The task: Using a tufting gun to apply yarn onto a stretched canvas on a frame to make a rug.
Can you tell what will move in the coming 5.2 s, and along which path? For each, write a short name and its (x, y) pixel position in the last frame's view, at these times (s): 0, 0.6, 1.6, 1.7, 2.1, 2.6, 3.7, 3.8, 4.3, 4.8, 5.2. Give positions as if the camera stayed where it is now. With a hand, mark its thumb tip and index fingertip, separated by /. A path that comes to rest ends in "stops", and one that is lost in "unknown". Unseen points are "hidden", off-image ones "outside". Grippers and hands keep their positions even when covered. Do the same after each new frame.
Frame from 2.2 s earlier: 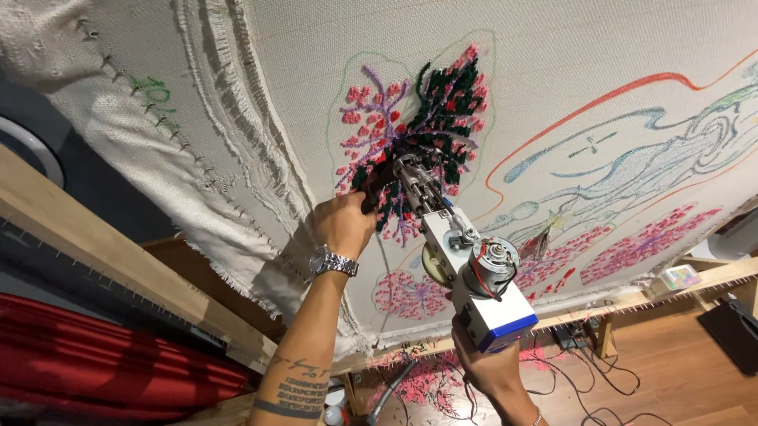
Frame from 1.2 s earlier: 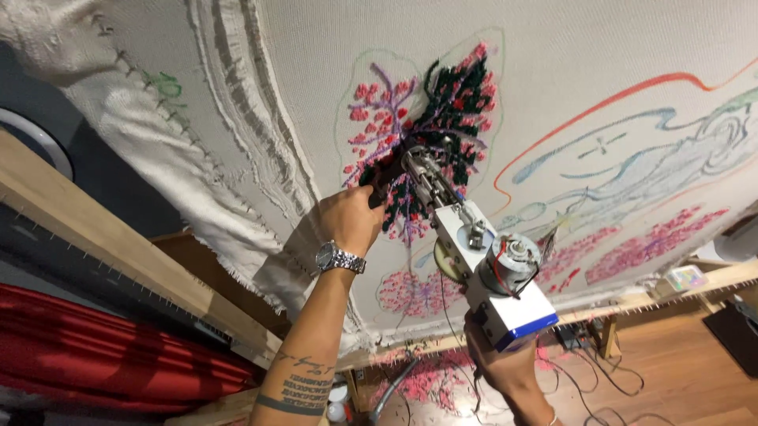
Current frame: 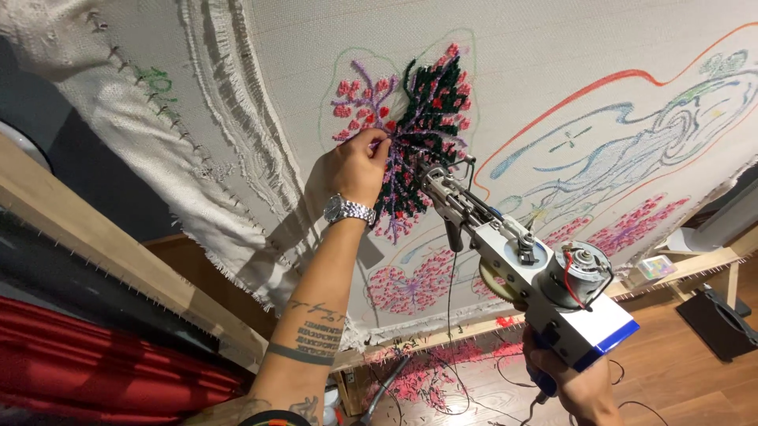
silver and blue tufting gun: (533, 275) (540, 281) (558, 285) (559, 284) (560, 285) (567, 282) (513, 282) (511, 285) (496, 300) (493, 314) (488, 317)
left hand: (389, 140)/(383, 138) (382, 143)/(376, 136) (428, 241)/(421, 225) (447, 259)/(441, 237) (462, 264)/(457, 271) (472, 261)/(467, 259) (437, 264)/(424, 267) (437, 266)/(430, 268) (431, 274)/(431, 272) (421, 279)/(426, 293) (431, 293)/(430, 291)
right hand: (533, 357)/(535, 326) (546, 365)/(541, 328) (582, 377)/(561, 328) (595, 373)/(574, 329) (615, 370)/(581, 340) (619, 366)/(586, 340) (523, 343)/(514, 334) (525, 351)/(524, 342) (517, 363)/(523, 350) (517, 384)/(519, 363) (514, 387)/(515, 365)

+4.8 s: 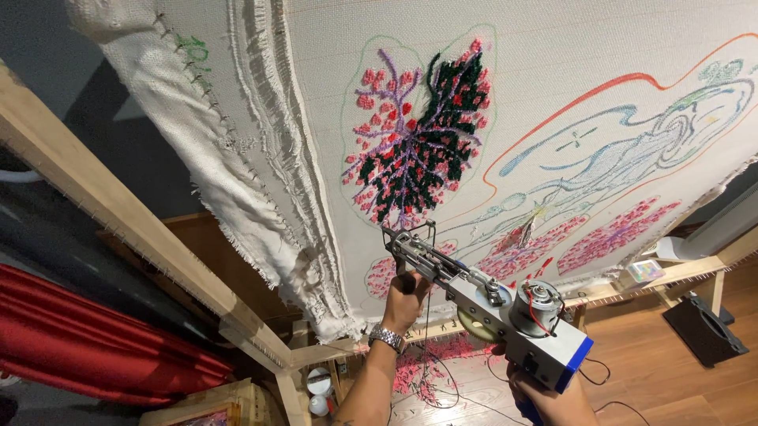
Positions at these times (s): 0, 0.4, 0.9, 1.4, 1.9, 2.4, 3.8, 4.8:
silver and blue tufting gun: (493, 310) (487, 312) (493, 309) (478, 297) (464, 312) (461, 311) (468, 284) (422, 269)
left hand: (423, 272)/(427, 287) (432, 287)/(431, 285) (433, 279)/(431, 278) (425, 269)/(422, 267) (418, 288)/(414, 290) (416, 290)/(410, 290) (418, 259)/(415, 260) (378, 242)/(377, 244)
right hand: (514, 379)/(516, 358) (510, 382)/(512, 361) (514, 380)/(515, 358) (498, 364)/(499, 342) (489, 370)/(490, 348) (487, 367)/(487, 341) (486, 349)/(484, 328) (426, 329)/(429, 304)

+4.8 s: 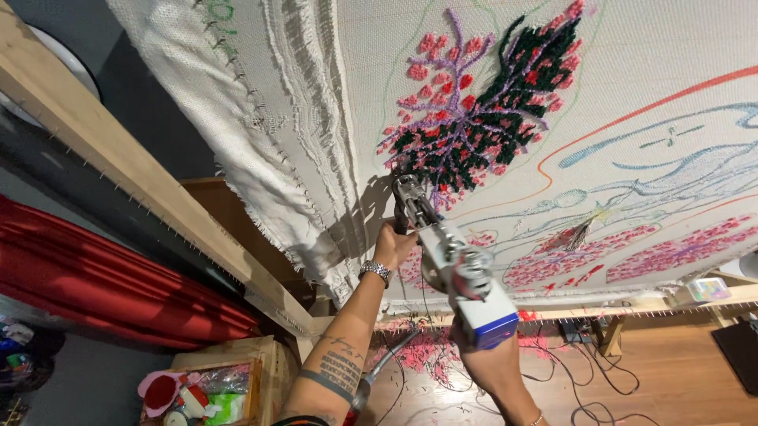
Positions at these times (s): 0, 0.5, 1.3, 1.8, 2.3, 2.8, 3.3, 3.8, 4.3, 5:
silver and blue tufting gun: (455, 263) (456, 267) (468, 260) (462, 256) (475, 258) (519, 270) (515, 275) (505, 272) (474, 258) (468, 258)
left hand: (411, 225)/(410, 227) (408, 224)/(406, 226) (418, 226)/(408, 219) (414, 222)/(406, 230) (425, 223)/(416, 223) (461, 239)/(459, 242) (461, 254)/(456, 256) (454, 255)/(452, 256) (432, 235)/(429, 235) (425, 228)/(413, 221)
right hand: (452, 330)/(458, 304) (454, 326)/(462, 313) (464, 324)/(471, 309) (458, 321)/(462, 302) (470, 324)/(477, 309) (524, 347)/(524, 326) (524, 354)/(519, 321) (514, 349)/(509, 320) (475, 331)/(477, 313) (463, 327)/(466, 313)

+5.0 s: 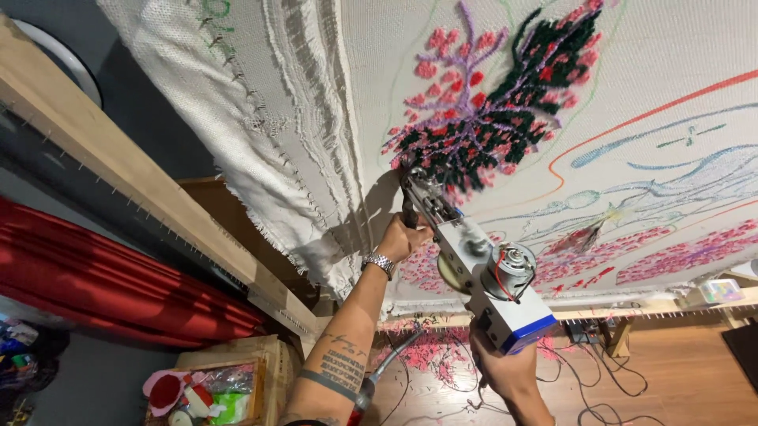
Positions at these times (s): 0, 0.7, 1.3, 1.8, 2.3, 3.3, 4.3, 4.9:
silver and blue tufting gun: (478, 260) (501, 259) (548, 278) (538, 285) (519, 273) (485, 263) (541, 273) (542, 284)
left hand: (433, 228)/(421, 220) (449, 228)/(437, 225) (479, 243)/(477, 251) (478, 261)/(473, 270) (466, 250)/(465, 253) (437, 226)/(431, 228) (473, 246)/(465, 252) (482, 264)/(471, 266)
right hand: (473, 332)/(476, 317) (501, 337)/(504, 328) (556, 365)/(555, 346) (550, 370)/(545, 341) (531, 354)/(529, 327) (480, 334)/(483, 316) (550, 356)/(547, 332) (558, 369)/(553, 339)

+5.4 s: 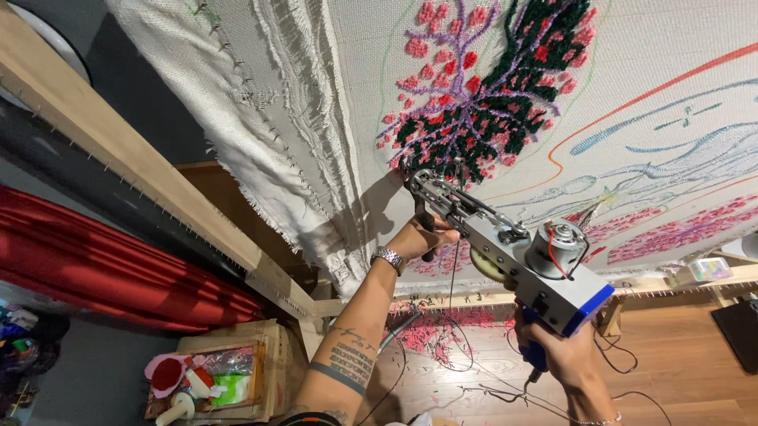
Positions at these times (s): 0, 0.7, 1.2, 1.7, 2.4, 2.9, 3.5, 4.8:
silver and blue tufting gun: (513, 251) (475, 252) (476, 247) (521, 255) (522, 261) (515, 253) (476, 239) (540, 255)
left hand: (459, 234)/(451, 236) (431, 217)/(424, 225) (428, 212)/(416, 208) (459, 228)/(456, 229) (467, 245)/(458, 245) (460, 238)/(451, 238) (428, 213)/(422, 218) (472, 233)/(470, 234)
right hand: (527, 328)/(525, 304) (474, 314)/(479, 294) (474, 315)/(480, 297) (530, 329)/(531, 310) (538, 340)/(533, 313) (524, 330)/(521, 308) (475, 307)/(477, 292) (551, 338)/(541, 305)

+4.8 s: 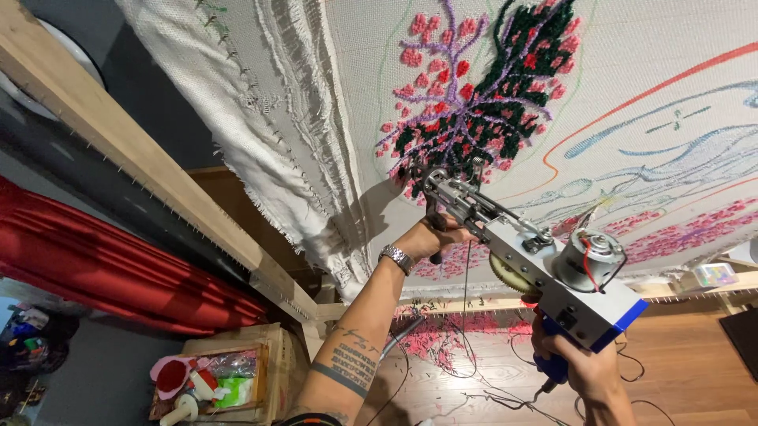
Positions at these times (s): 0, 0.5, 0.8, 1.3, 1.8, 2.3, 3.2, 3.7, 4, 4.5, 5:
silver and blue tufting gun: (538, 258) (522, 260) (512, 253) (477, 246) (482, 246) (492, 247) (525, 260) (509, 251) (486, 242) (474, 246) (489, 247)
left hand: (471, 236)/(469, 237) (465, 244)/(458, 247) (460, 240)/(454, 242) (433, 219)/(427, 226) (436, 217)/(429, 222) (441, 221)/(429, 219) (464, 245)/(459, 248) (458, 236)/(454, 238) (441, 218)/(433, 223) (432, 216)/(428, 218) (435, 219)/(430, 215)
right hand: (548, 341)/(539, 308) (536, 338)/(530, 316) (527, 331)/(523, 309) (488, 312)/(493, 292) (484, 314)/(491, 296) (494, 322)/(499, 311) (537, 343)/(529, 310) (520, 331)/(509, 296) (490, 314)/(495, 301) (476, 313)/(484, 296) (490, 320)/(493, 311)

